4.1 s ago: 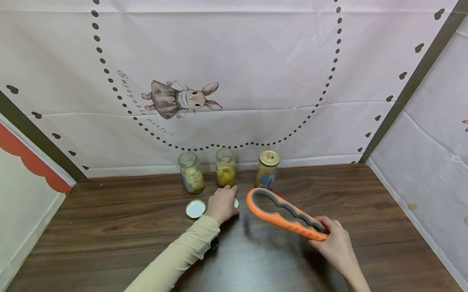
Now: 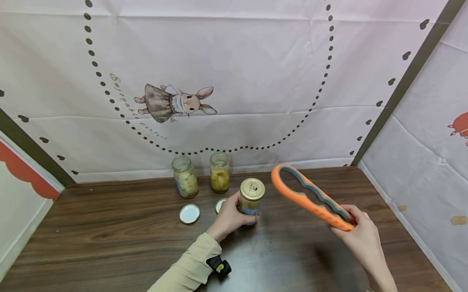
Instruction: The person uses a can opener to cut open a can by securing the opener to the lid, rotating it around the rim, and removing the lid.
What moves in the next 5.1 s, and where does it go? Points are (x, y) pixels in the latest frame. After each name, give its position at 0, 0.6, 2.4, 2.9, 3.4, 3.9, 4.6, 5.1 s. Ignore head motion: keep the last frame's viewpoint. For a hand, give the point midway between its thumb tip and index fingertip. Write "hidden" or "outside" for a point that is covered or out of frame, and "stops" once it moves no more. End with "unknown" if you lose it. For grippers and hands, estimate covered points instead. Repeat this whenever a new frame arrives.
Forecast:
orange and gray jar opener: (312, 197) (278, 199) (244, 222) (247, 232) (253, 240) (275, 203) (293, 199) (309, 200)
glass jar of pale fruit with blue label: (250, 204) (247, 215) (244, 237) (246, 243) (248, 250) (243, 241) (245, 227) (252, 207)
gold jar lid with white inside: (252, 189) (250, 200) (246, 218) (249, 228) (257, 235) (276, 202) (292, 199) (307, 198)
left hand: (247, 205) (244, 219) (251, 223) unknown
right hand: (320, 215) (295, 211) (263, 209) (263, 213) (265, 215) (292, 208) (309, 214) (324, 217)

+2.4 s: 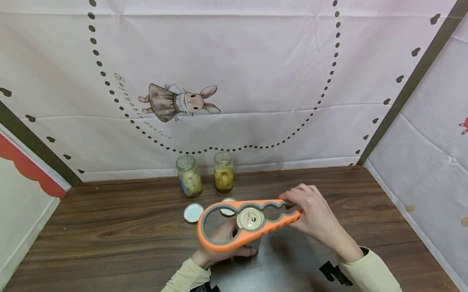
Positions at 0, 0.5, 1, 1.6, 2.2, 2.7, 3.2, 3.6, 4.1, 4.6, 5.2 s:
orange and gray jar opener: (249, 222) (251, 232) (257, 240) (280, 203) (298, 199) (314, 199) (321, 203) (326, 202) (331, 203) (329, 204) (323, 203)
glass jar of pale fruit with blue label: (249, 238) (250, 244) (252, 250) (247, 241) (249, 227) (256, 207) (259, 196) (260, 188) (259, 179) (257, 170) (257, 169)
gold jar lid with white inside: (250, 218) (254, 228) (261, 235) (281, 202) (297, 198) (312, 198) (318, 201) (324, 199) (329, 200) (326, 201) (320, 201)
right hand: (268, 209) (268, 213) (270, 215) (297, 208) (314, 214) (329, 217) (334, 222) (339, 221) (343, 223) (338, 224) (332, 224)

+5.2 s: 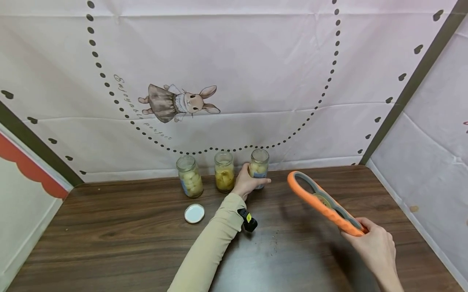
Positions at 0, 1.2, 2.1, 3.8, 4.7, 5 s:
orange and gray jar opener: (325, 204) (314, 208) (285, 215) (264, 223) (272, 222) (281, 218)
gold jar lid with white inside: (322, 201) (311, 207) (283, 214) (264, 223) hidden hidden
left hand: (253, 172) (241, 185) (246, 208) (253, 211) unknown
right hand: (334, 224) (325, 229) (300, 230) (281, 227) (288, 225) (296, 224)

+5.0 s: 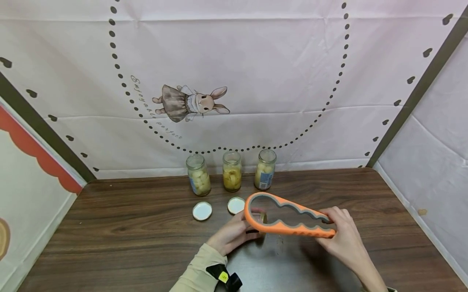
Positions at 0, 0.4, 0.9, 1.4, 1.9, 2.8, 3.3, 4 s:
orange and gray jar opener: (288, 217) (300, 214) (314, 211) (320, 209) (321, 209) (328, 211) (328, 214) (309, 220)
gold jar lid with white inside: hidden (264, 227) (262, 213) (266, 204) (267, 203) (269, 201) (265, 201) (265, 201)
right hand: (303, 223) (318, 223) (328, 224) (335, 224) (335, 223) (343, 226) (343, 230) (328, 232)

